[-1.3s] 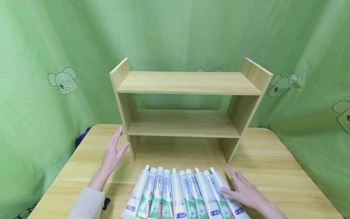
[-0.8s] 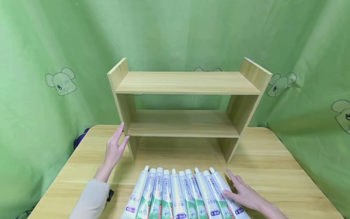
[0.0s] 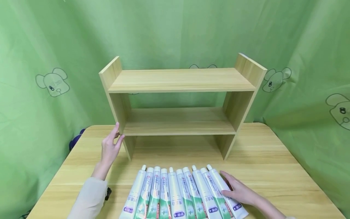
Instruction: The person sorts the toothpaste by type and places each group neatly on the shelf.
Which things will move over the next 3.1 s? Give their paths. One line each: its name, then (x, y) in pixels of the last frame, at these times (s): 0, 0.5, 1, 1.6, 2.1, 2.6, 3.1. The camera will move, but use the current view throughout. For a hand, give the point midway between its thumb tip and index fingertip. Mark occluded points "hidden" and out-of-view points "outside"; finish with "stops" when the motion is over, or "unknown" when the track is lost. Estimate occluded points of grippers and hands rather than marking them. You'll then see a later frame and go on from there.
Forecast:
white toothpaste tube with purple logo: (226, 194) (228, 193) (229, 185) (233, 170) (239, 153) (245, 119) (244, 94)
right hand: (228, 179) (226, 179) (231, 172) (236, 157) (244, 143) (249, 109) (250, 83)

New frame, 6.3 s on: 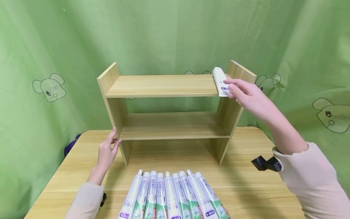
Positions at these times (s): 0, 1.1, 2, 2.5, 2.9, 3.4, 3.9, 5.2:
right hand: (234, 84) (217, 135) (218, 155) (218, 163) (217, 170) (215, 180) (213, 185) (215, 183)

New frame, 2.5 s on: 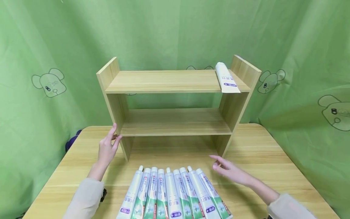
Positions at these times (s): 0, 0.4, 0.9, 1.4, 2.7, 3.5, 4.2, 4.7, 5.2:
green and white toothpaste tube: (213, 194) (213, 194) (213, 194) (213, 194) (217, 191) (217, 180) (225, 149) (219, 132) (215, 124)
right hand: (219, 160) (218, 167) (216, 177) (214, 182) (217, 180) (220, 169) (229, 141) (227, 125) (223, 117)

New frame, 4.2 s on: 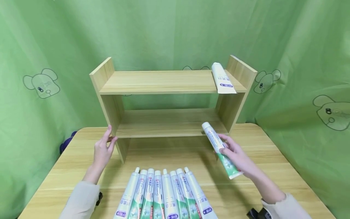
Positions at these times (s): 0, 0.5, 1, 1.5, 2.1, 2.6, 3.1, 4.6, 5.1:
green and white toothpaste tube: (221, 150) (216, 133) (211, 125) (210, 124) (212, 126) (212, 125) (212, 123) (214, 120) (214, 120)
right hand: (226, 142) (223, 125) (219, 118) (217, 116) (219, 119) (220, 134) (223, 135) (230, 139) (216, 158)

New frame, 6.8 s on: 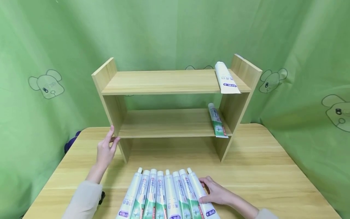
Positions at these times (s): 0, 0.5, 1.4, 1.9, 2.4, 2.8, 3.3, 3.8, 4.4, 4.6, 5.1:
white toothpaste tube with purple logo: (202, 196) (203, 197) (205, 193) (204, 181) (206, 170) (208, 154) (213, 127) (213, 109) (210, 99) (212, 98) (212, 93)
right hand: (206, 187) (207, 190) (208, 185) (209, 173) (214, 163) (219, 149) (225, 123) (225, 105) (223, 94) stops

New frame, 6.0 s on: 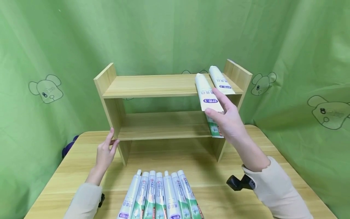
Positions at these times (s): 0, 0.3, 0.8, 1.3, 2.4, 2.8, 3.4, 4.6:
white toothpaste tube with purple logo: (207, 93) (207, 91) (205, 87) (203, 83) stops
right hand: (217, 99) (215, 99) (213, 96) (212, 94) (224, 98) (217, 122) (199, 163) (198, 186)

